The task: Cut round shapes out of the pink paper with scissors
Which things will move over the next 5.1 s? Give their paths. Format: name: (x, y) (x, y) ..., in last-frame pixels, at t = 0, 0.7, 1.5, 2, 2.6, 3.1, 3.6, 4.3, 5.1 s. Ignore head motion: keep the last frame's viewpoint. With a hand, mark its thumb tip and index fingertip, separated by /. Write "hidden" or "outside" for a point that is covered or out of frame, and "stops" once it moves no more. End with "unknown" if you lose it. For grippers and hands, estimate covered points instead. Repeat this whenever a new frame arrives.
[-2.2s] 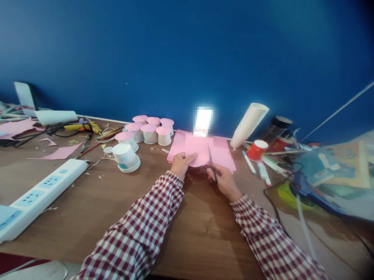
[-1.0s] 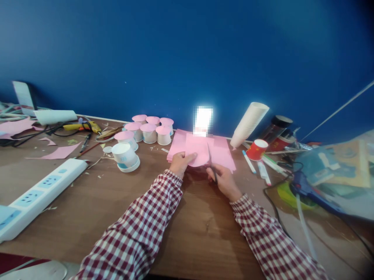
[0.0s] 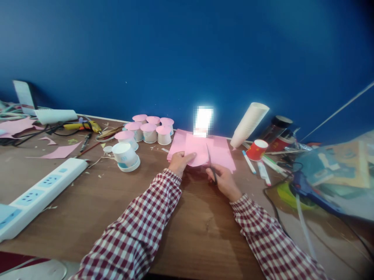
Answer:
pink paper piece: (198, 150) (197, 151) (198, 151) (198, 152) (197, 152) (197, 152) (197, 151) (188, 145) (205, 153)
black-handled scissors: (212, 166) (211, 166) (211, 166) (212, 166) (211, 166) (211, 166) (211, 166) (212, 166) (227, 159)
left hand: (197, 154)/(195, 156) (197, 154)/(195, 155) (199, 155)/(196, 156) (199, 155)/(196, 156) (198, 155)/(195, 156) (198, 155)/(195, 156) (198, 155)/(195, 156) (189, 149)/(185, 148) (198, 151)/(202, 154)
right hand: (207, 169)/(204, 169) (206, 169)/(204, 170) (207, 169)/(204, 167) (207, 169)/(204, 167) (207, 169)/(204, 168) (207, 169)/(204, 171) (207, 170)/(204, 170) (207, 169)/(205, 166) (216, 162)/(221, 156)

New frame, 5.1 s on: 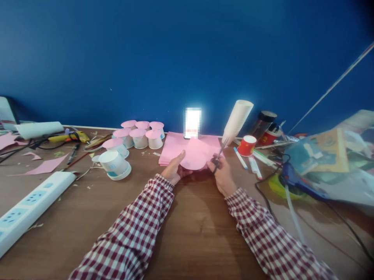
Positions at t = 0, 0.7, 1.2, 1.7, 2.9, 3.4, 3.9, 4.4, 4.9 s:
pink paper piece: (195, 154) (192, 157) (177, 150) (174, 148) (185, 152) stops
black-handled scissors: (217, 158) (213, 160) (195, 170) (194, 170) (199, 164) stops
left hand: (188, 153)/(193, 155) (197, 162)/(196, 160) (183, 152)/(180, 152) (179, 151)/(175, 150) (192, 157)/(188, 156) stops
right hand: (207, 162)/(212, 155) (203, 163)/(207, 158) (191, 177)/(190, 172) (190, 177)/(189, 175) (194, 171)/(193, 170) (195, 170)/(195, 172) (195, 170)/(197, 174) (196, 169)/(196, 172) (196, 168)/(195, 171)

